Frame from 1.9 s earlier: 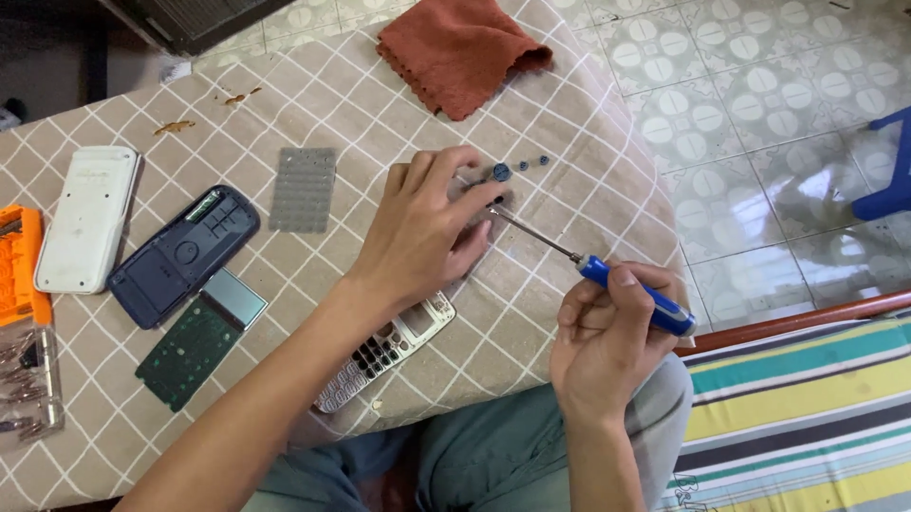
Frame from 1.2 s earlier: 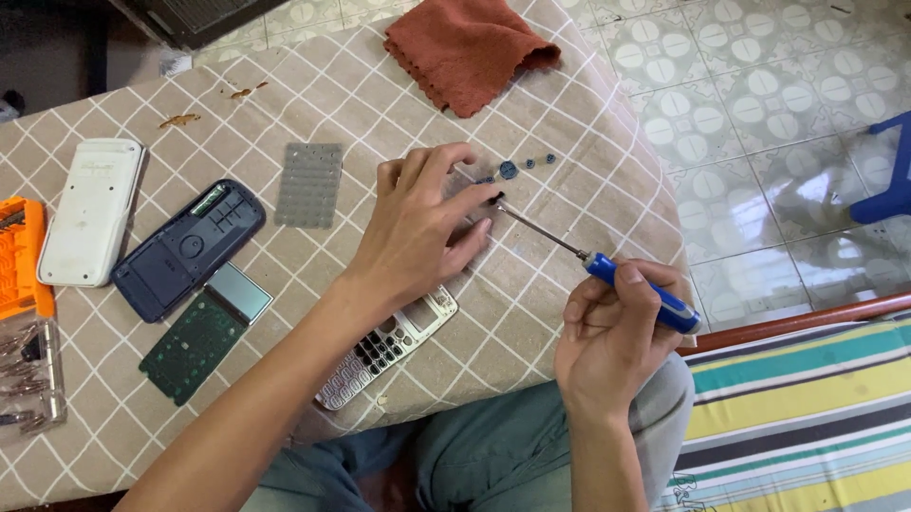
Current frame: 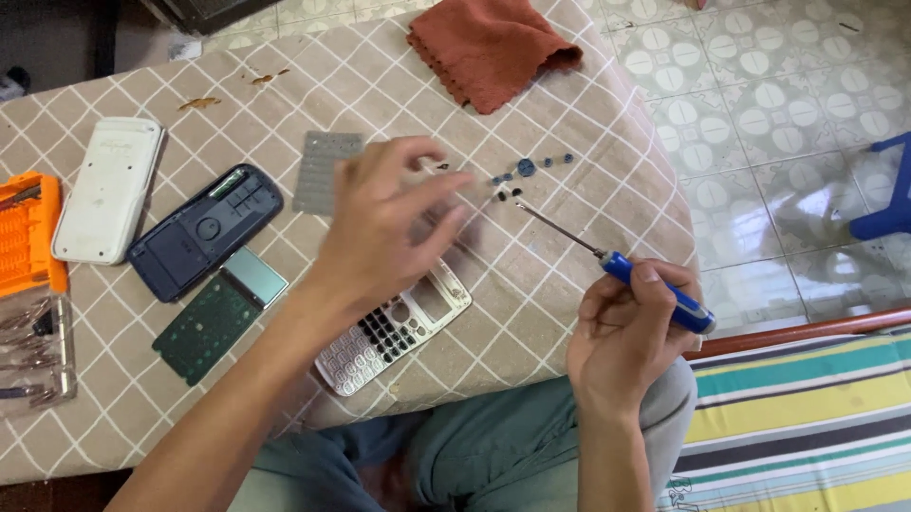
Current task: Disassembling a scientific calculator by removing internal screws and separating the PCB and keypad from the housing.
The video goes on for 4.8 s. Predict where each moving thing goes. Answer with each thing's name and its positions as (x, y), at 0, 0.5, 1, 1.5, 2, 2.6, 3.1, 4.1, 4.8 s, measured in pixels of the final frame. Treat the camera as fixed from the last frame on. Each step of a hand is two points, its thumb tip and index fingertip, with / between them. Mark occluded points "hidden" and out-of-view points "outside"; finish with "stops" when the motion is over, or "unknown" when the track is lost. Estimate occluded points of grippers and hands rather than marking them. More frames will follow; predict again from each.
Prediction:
blue-handled screwdriver: (619, 266) (584, 270) (473, 328) (455, 340) (453, 340) (507, 326) (667, 225) (710, 242) (692, 240)
white calculator front housing: (394, 327) (386, 318) (371, 303) (389, 296) (394, 296) (397, 293) (363, 306) stops
left hand: (460, 214)/(473, 182) (354, 376)/(318, 308) (341, 350)/(343, 313) (347, 340)/(347, 324) (346, 337)/(345, 320) (348, 336)/(345, 323) (475, 264)/(476, 244) (554, 169)/(551, 165) (577, 187)/(564, 175)
right hand: (648, 271)/(648, 277) (610, 273)/(609, 276) (483, 320)/(490, 319) (463, 340)/(468, 335) (466, 335)/(466, 337) (524, 324)/(521, 337) (697, 221)/(694, 236) (743, 248)/(737, 253) (732, 239)/(710, 240)

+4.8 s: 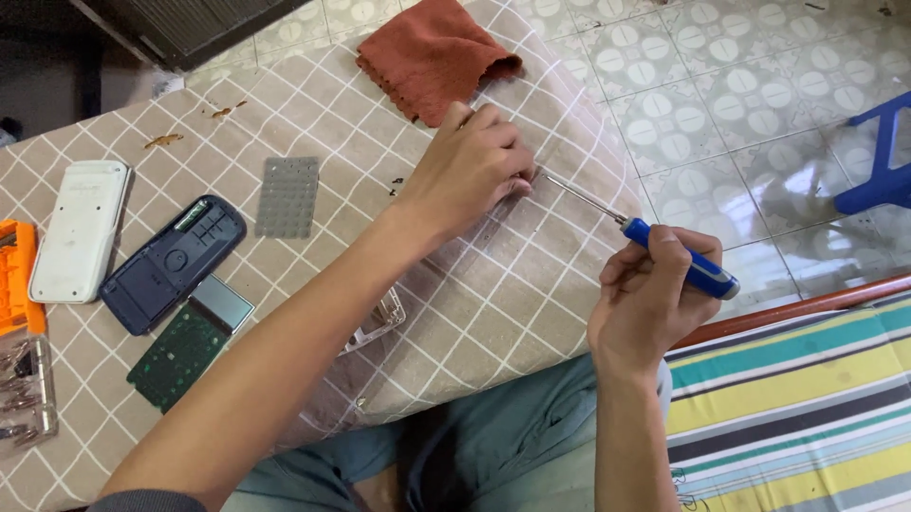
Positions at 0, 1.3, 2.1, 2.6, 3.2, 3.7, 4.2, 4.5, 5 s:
blue-handled screwdriver: (639, 232) (434, 345) (353, 391) (317, 411) (369, 387) (364, 390) (485, 385) (549, 403) (573, 404)
white calculator front housing: (359, 321) (348, 318) (350, 313) (348, 313) (341, 312) stops
left hand: (533, 188)/(519, 177) (285, 371)/(284, 332) (277, 361)/(286, 338) (281, 361)/(287, 336) (280, 362)/(284, 335) (286, 351)/(289, 337) (294, 361)/(296, 336) (297, 345)/(305, 331) (303, 334)/(303, 324)
right hand: (676, 228)/(657, 230) (450, 345)/(451, 337) (355, 397)/(369, 391) (321, 421)/(315, 414) (370, 401)/(386, 389) (362, 406)/(382, 394) (500, 394)/(502, 392) (565, 411)/(573, 416) (593, 411)/(602, 416)

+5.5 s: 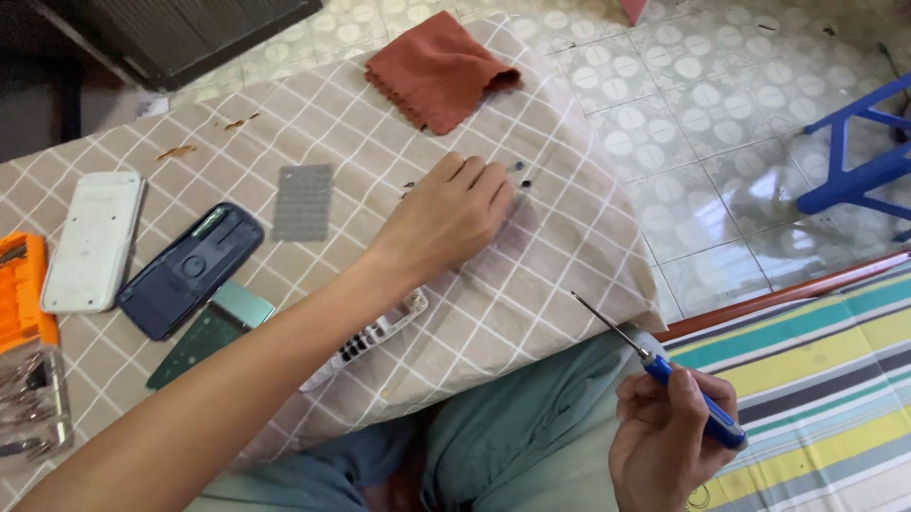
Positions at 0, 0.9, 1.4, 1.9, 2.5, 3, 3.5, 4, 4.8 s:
blue-handled screwdriver: (659, 368) (714, 384) (707, 384) (578, 360) (427, 265) stops
white calculator front housing: (367, 336) (367, 336) (367, 336) (357, 317) (370, 299) (371, 301) (368, 298) stops
left hand: (497, 194)/(493, 185) (522, 172)/(517, 174) (511, 174)/(513, 166) (322, 384)/(295, 312) (367, 361)/(293, 310) (361, 362)/(307, 305) (354, 354)/(329, 310) (362, 356)/(349, 313) (358, 358)/(345, 315)
right hand: (690, 376)/(684, 382) (755, 393)/(743, 399) (750, 395)/(740, 401) (596, 372)/(597, 359) (439, 246)/(438, 259) (439, 249)/(433, 251) (438, 261)/(434, 258) (442, 258)/(441, 255) (437, 250)/(436, 253)

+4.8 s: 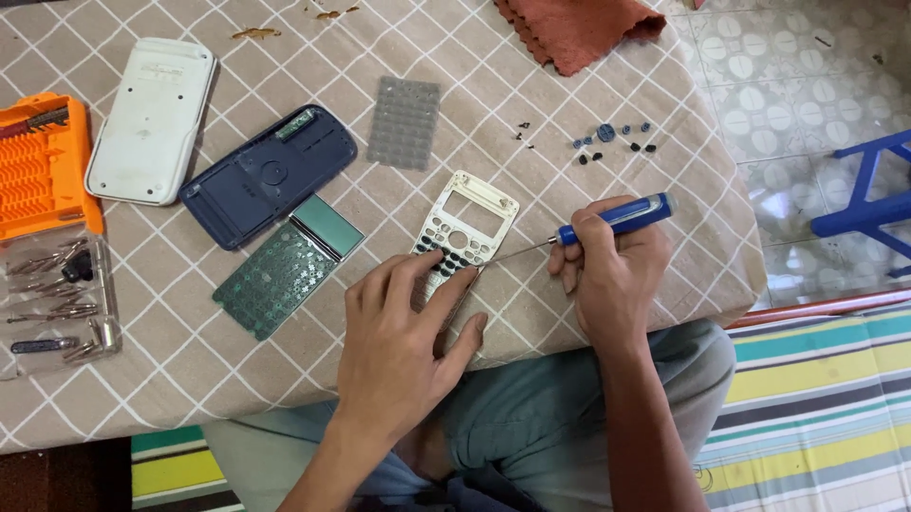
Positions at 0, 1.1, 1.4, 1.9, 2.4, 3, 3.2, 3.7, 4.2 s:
blue-handled screwdriver: (571, 235) (644, 240) (792, 221) (796, 224) (795, 228) (625, 257) (571, 271) (541, 268) (543, 266)
left hand: (479, 319)/(471, 271) (480, 271)/(480, 272) (598, 231)/(595, 233) (663, 167)/(661, 168) (701, 148)/(705, 139) (446, 290)/(454, 265) (444, 289)/(457, 269) (437, 282)/(450, 265) (444, 275)/(450, 269)
right hand: (583, 216)/(582, 219) (678, 215)/(672, 225) (833, 211)/(809, 225) (832, 219)/(819, 223) (835, 225)/(822, 224) (647, 237)/(640, 251) (585, 253)/(575, 264) (553, 248)/(548, 255) (556, 246)/(552, 250)

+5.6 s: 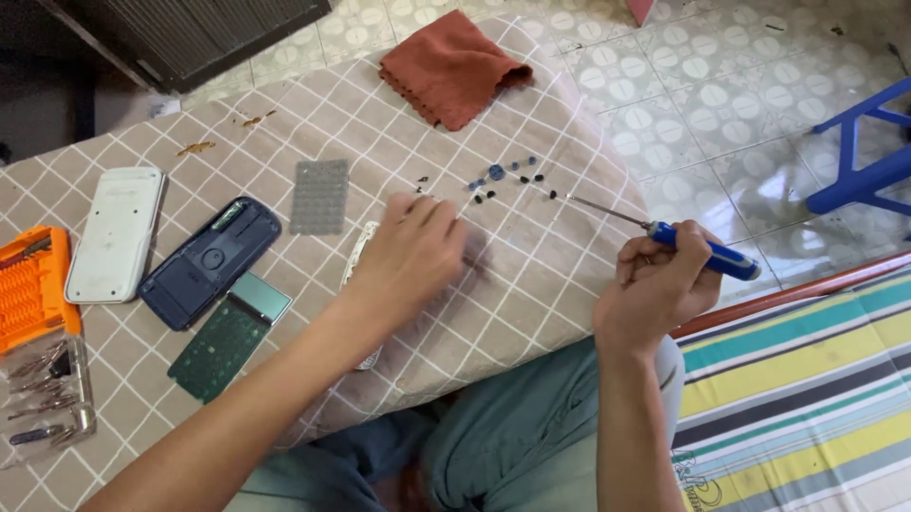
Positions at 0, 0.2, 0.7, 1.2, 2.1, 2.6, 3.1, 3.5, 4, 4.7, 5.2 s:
blue-handled screwdriver: (663, 233) (663, 233) (662, 231) (659, 233) (655, 240) (656, 244) (613, 238) (606, 204) (576, 212) stops
left hand: (453, 238)/(449, 238) (498, 203)/(501, 205) (534, 214)/(524, 201) (545, 205)/(540, 191) (544, 199)/(544, 196) (517, 251)/(522, 215) unknown
right hand: (695, 224)/(682, 229) (695, 226)/(684, 230) (704, 222)/(691, 220) (697, 224)/(680, 221) (692, 232)/(679, 229) (686, 231)/(676, 238) (644, 226)/(641, 241) (615, 199)/(620, 197) (579, 212)/(586, 202) (582, 218)/(587, 213) (584, 218)/(590, 209)

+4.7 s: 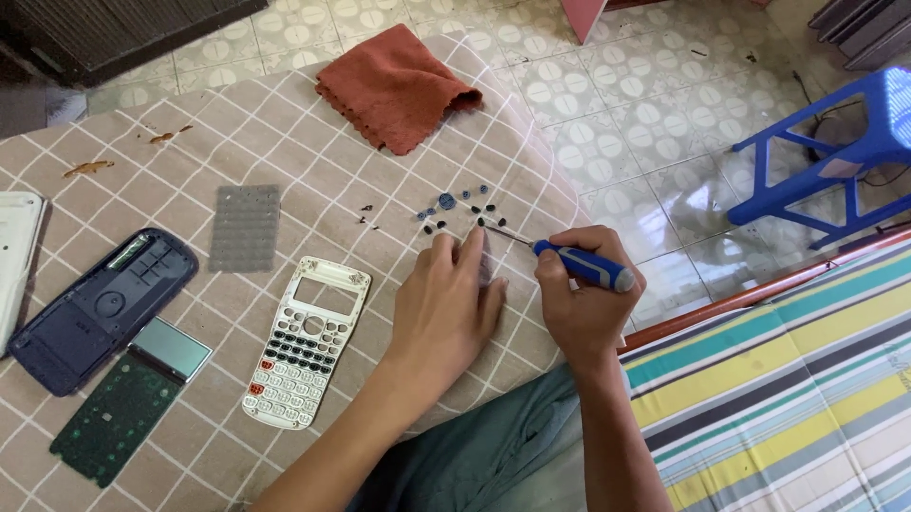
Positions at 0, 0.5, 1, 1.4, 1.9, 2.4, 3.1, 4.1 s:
blue-handled screwdriver: (547, 250) (548, 247) (566, 253) (559, 250) (536, 273) (383, 325) (378, 322) (396, 333)
white calculator front housing: (306, 343) (306, 343) (306, 343) (306, 343) (309, 338) (317, 329) stops
left hand: (500, 287)/(475, 231) (500, 281)/(468, 221) (500, 279)/(474, 224) (498, 279)/(474, 223) (325, 390)/(263, 343) (310, 390)/(272, 341) (304, 383)/(284, 334) (293, 382)/(272, 346)
right hand: (553, 249)/(558, 243) (555, 248)/(561, 238) (573, 251)/(581, 243) (566, 250)/(573, 241) (549, 274)/(549, 273) (395, 313)/(391, 316) (388, 310)/(388, 312) (405, 319)/(405, 323)

